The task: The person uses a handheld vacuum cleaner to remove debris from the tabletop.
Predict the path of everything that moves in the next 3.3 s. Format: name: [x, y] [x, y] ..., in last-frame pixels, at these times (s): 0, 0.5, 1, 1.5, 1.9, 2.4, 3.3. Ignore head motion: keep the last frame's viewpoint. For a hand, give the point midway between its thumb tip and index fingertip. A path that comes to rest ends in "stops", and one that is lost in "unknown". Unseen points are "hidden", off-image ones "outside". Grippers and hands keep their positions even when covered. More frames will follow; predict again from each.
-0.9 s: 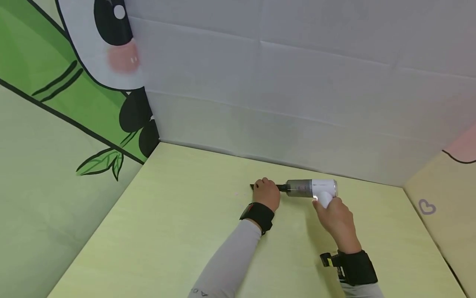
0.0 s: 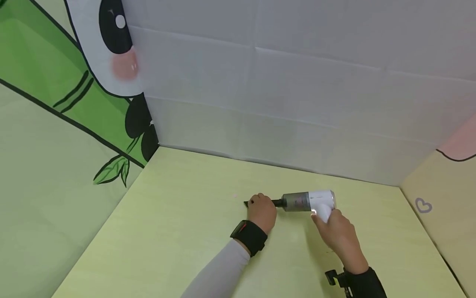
white handheld vacuum cleaner: [306, 202] [309, 210] [297, 191] [301, 189] [323, 193] [312, 188] [354, 224]
left hand: [258, 204] [259, 211] [251, 191] [257, 193] [278, 193] [270, 186] [304, 220]
right hand: [313, 219] [317, 229] [302, 207] [307, 204] [327, 209] [317, 205] [360, 243]

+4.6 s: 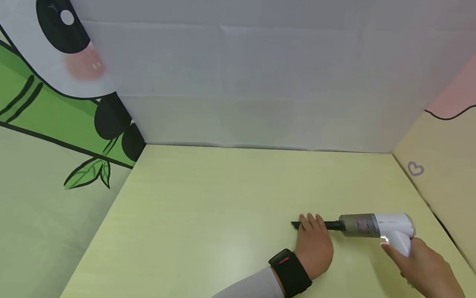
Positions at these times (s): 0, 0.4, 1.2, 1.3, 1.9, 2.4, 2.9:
white handheld vacuum cleaner: [371, 226] [360, 219] [315, 201] [309, 196] [305, 202] [313, 203] hidden
left hand: [317, 231] [299, 221] [261, 199] [256, 196] [254, 198] [267, 198] unknown
right hand: [385, 250] [370, 243] [321, 222] [314, 217] [309, 220] [318, 223] unknown

